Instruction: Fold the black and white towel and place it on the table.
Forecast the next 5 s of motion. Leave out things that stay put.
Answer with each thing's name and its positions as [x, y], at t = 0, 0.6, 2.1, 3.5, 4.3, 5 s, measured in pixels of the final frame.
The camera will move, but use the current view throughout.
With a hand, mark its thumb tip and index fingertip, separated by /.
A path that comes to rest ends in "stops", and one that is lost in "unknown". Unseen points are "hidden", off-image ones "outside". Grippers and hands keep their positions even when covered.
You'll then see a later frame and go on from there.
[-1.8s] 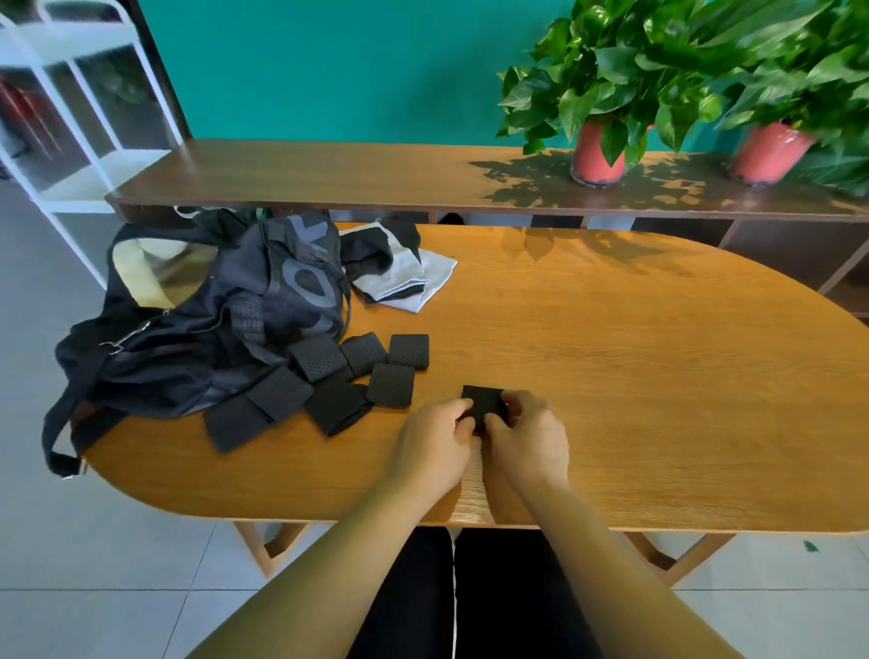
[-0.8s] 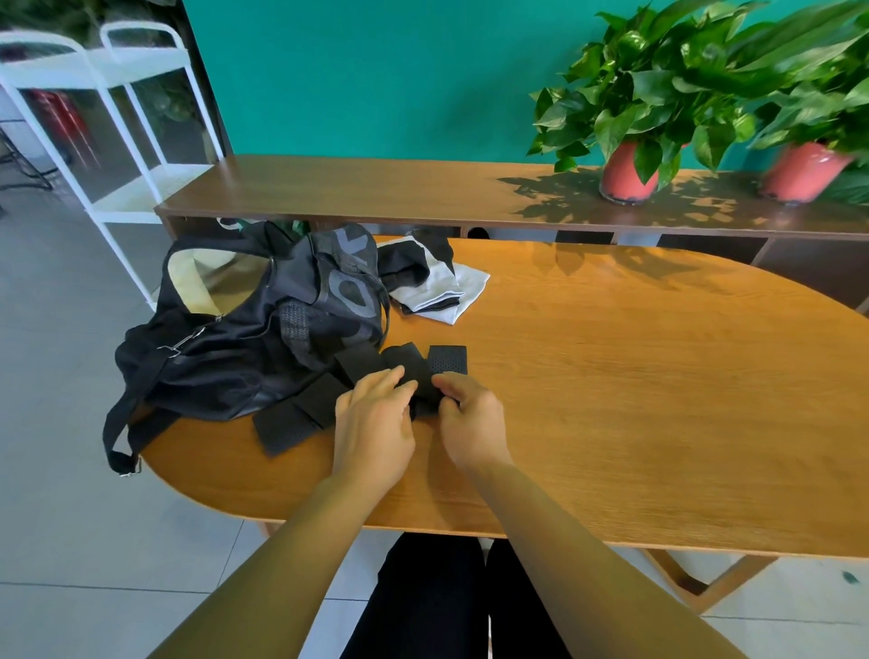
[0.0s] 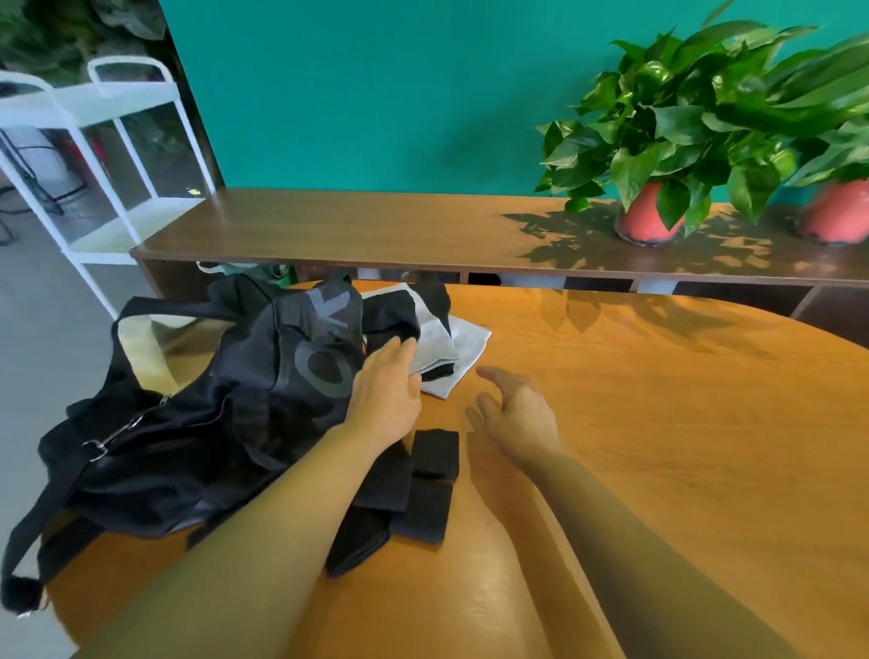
black fabric sleeve: [390, 317] [400, 316] [593, 370] [565, 495] [573, 538] [569, 545]
light grey fabric sleeve: [432, 340] [444, 336] [629, 420] [643, 387] stops
black fabric sleeve: [433, 299] [447, 301] [632, 353] [673, 360] stops
light grey fabric sleeve: [467, 347] [483, 337] [696, 404] [735, 428] stops
left hand: [412, 370]/[410, 335] [427, 356]/[426, 332] [594, 403]/[607, 384] [582, 564]/[555, 477] [589, 597]/[567, 492] [570, 563]/[552, 482]
right hand: [487, 394]/[480, 364] [450, 370]/[446, 345] [647, 448]/[636, 413] [587, 517]/[584, 461] [552, 490]/[536, 443] [573, 505]/[579, 448]

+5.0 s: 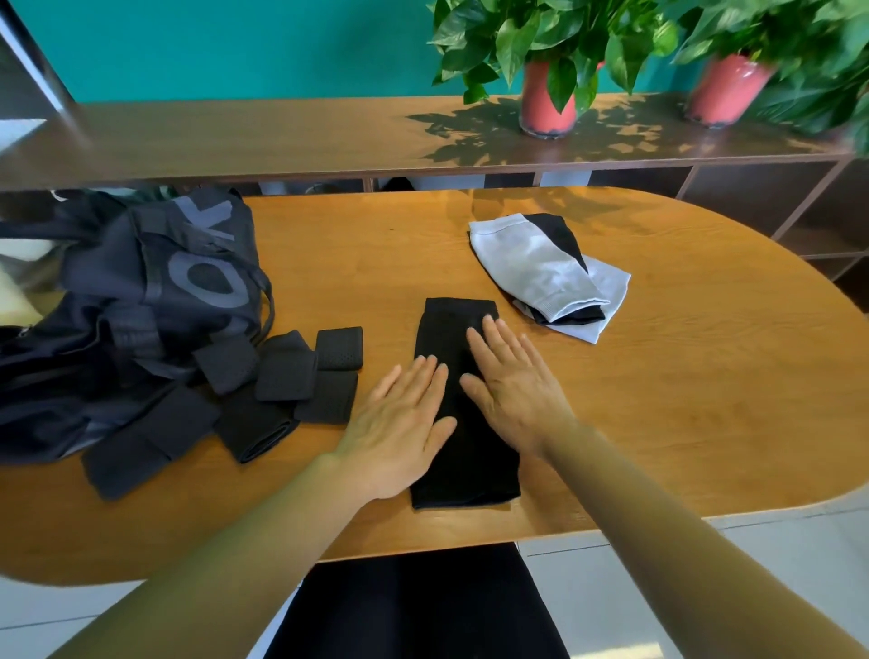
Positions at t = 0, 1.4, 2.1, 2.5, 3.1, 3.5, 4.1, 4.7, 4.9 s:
black fabric sleeve: [462, 404] [458, 439] [455, 416] [453, 417] [447, 411] [444, 422] [455, 413] [437, 400] [437, 402]
left hand: [457, 414]/[447, 355] [440, 532]/[451, 478] [425, 436]/[408, 456] [428, 443]/[415, 437] [446, 478]/[464, 424] [429, 442]/[437, 394] [431, 373]/[429, 322] [429, 354]/[429, 303] [416, 351]/[428, 338]
right hand: [464, 371]/[471, 323] [502, 529]/[483, 479] [502, 433]/[511, 452] [505, 433]/[514, 446] [460, 511]/[467, 433] [481, 450]/[475, 407] [460, 375]/[455, 308] [452, 365]/[457, 331] [455, 360]/[461, 341]

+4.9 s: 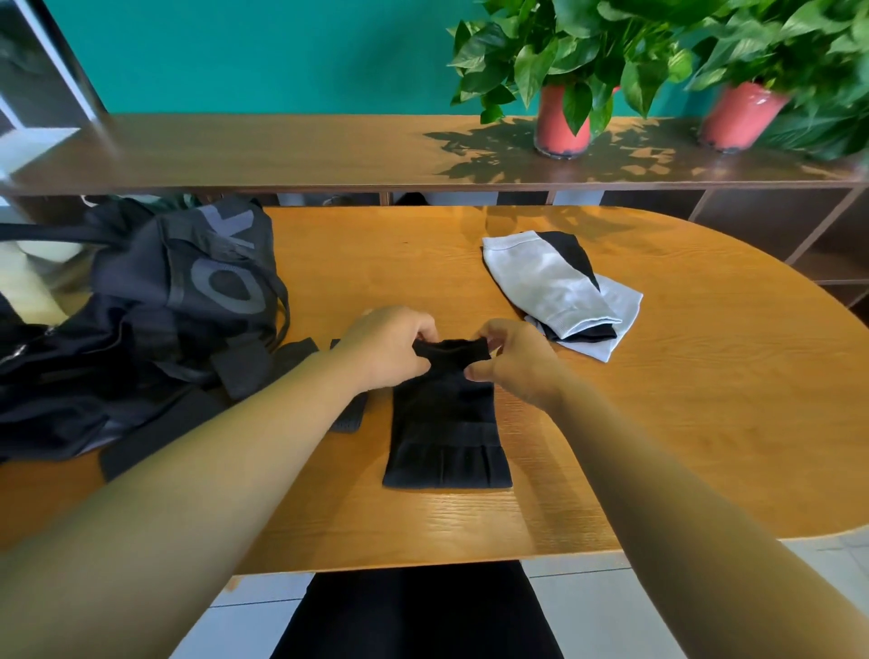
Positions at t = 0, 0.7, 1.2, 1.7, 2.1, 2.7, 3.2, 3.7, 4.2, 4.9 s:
black fabric sleeve: [447, 414] [449, 433] [446, 430] [451, 423] [453, 431] [452, 468] [451, 455] [446, 439] stops
left hand: [428, 363]/[440, 351] [394, 425]/[423, 413] [407, 400]/[442, 386] [449, 428]/[438, 371] [453, 439]/[442, 376] [447, 522]/[455, 441] [415, 429]/[417, 422] [408, 395]/[400, 405] [425, 421]/[438, 380] [448, 470]/[446, 405]
right hand: [466, 373]/[472, 354] [497, 406]/[475, 393] [491, 404]/[473, 396] [455, 416]/[469, 370] [456, 432]/[468, 375] [485, 514]/[467, 450] [488, 433]/[487, 428] [474, 391]/[492, 411] [469, 392]/[494, 406] [460, 457]/[450, 406]

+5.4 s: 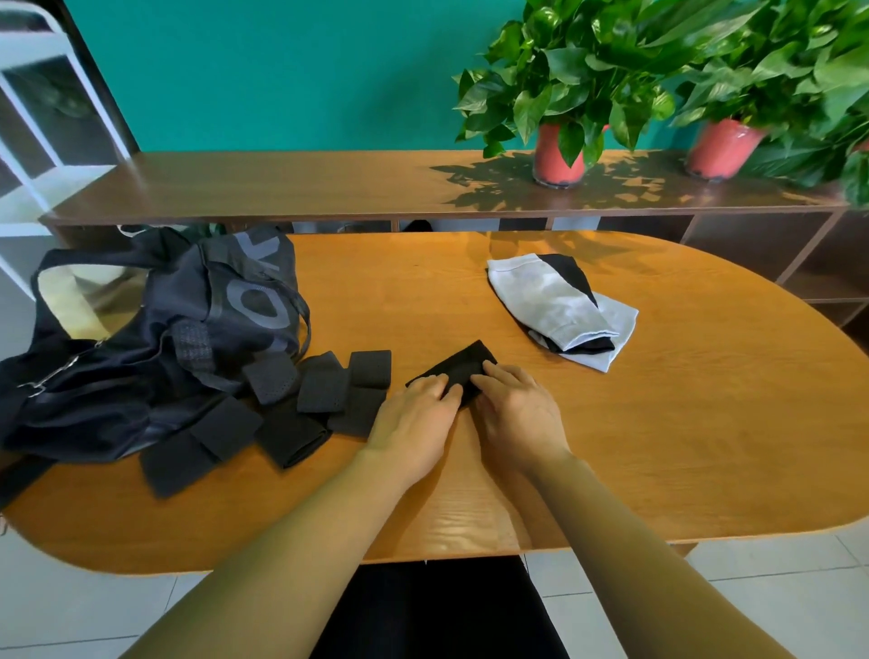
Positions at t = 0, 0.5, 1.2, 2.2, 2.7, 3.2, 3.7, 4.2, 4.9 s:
black fabric sleeve: [458, 372] [440, 318] [443, 300] [438, 311] stops
light grey fabric sleeve: [549, 302] [549, 302] [542, 288] [506, 404] [513, 403] [548, 320] [500, 416] [489, 418] [469, 412]
left hand: [434, 409]/[462, 364] [420, 347]/[438, 310] [440, 338]/[461, 298] [447, 391]/[453, 386] [468, 401]/[468, 389] [439, 377]/[448, 358] [452, 414]/[479, 400] [479, 484]/[480, 483] [453, 432]/[437, 448]
right hand: [487, 404]/[476, 384] [476, 357]/[452, 321] [564, 316]/[567, 337] [556, 391]/[559, 390] [541, 397]/[561, 405] [555, 365]/[530, 362] [558, 406]/[530, 391] [547, 515]/[518, 465] [511, 422]/[519, 446]

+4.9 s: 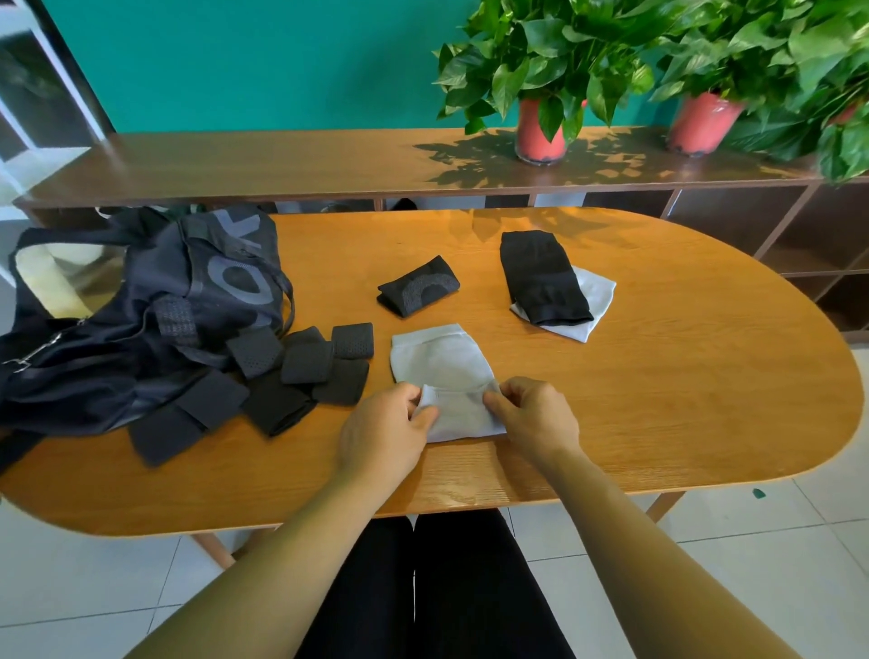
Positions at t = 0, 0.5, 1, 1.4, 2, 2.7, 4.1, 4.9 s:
light grey fabric sleeve: [448, 382] [446, 384] [441, 386] [433, 376] [445, 393] [448, 390] [455, 404] [455, 405]
left hand: [432, 401]/[417, 417] [431, 421]/[425, 377] [420, 421]/[432, 407] [469, 455]/[452, 394] [438, 469]/[439, 401] [460, 405]/[429, 351] [412, 361]/[416, 363] [425, 363]/[453, 338]
right hand: [489, 390]/[497, 413] [482, 387]/[496, 403] [479, 389]/[494, 403] [453, 438]/[450, 397] [467, 466]/[476, 397] [463, 394]/[466, 349] [482, 366]/[488, 361] [497, 368]/[472, 352]

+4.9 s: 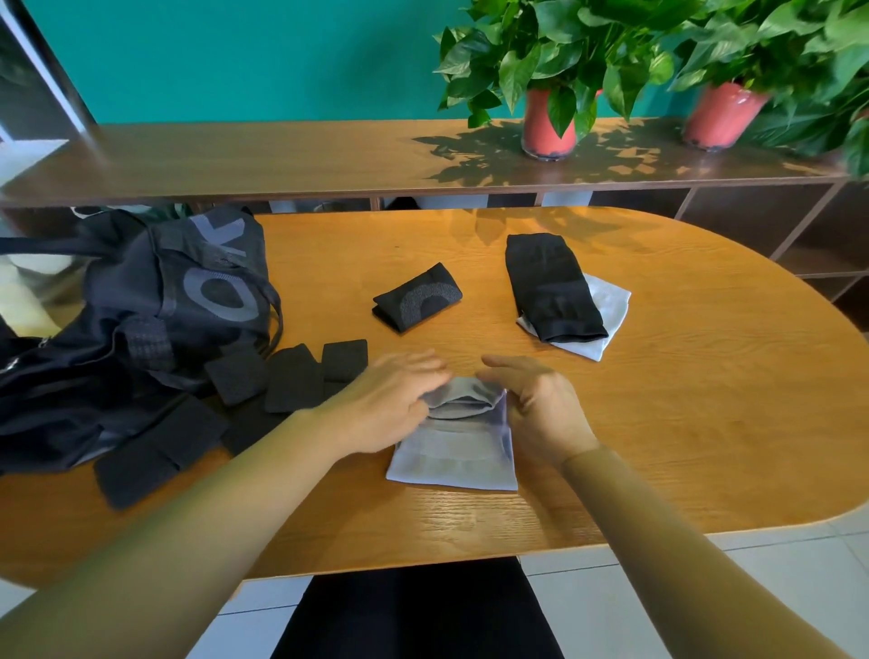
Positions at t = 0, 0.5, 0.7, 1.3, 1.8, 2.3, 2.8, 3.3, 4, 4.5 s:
light grey fabric sleeve: [458, 435] [446, 436] [446, 437] [455, 483] [455, 479] [460, 459] stops
left hand: [425, 388]/[456, 359] [450, 470]/[439, 386] [456, 492]/[440, 388] [433, 583]/[445, 486] [426, 484]/[390, 518] [426, 430]/[408, 447] [419, 427]/[398, 448] [415, 417]/[393, 422] [458, 488]/[455, 420] [455, 477]/[452, 414]
right hand: [504, 393]/[477, 374] [464, 449]/[465, 390] [462, 450]/[463, 392] [495, 559]/[467, 472] [501, 489]/[475, 471] [489, 426]/[493, 424] [489, 419]/[507, 396] [492, 416]/[509, 400] [464, 464]/[467, 429] [466, 490]/[464, 420]

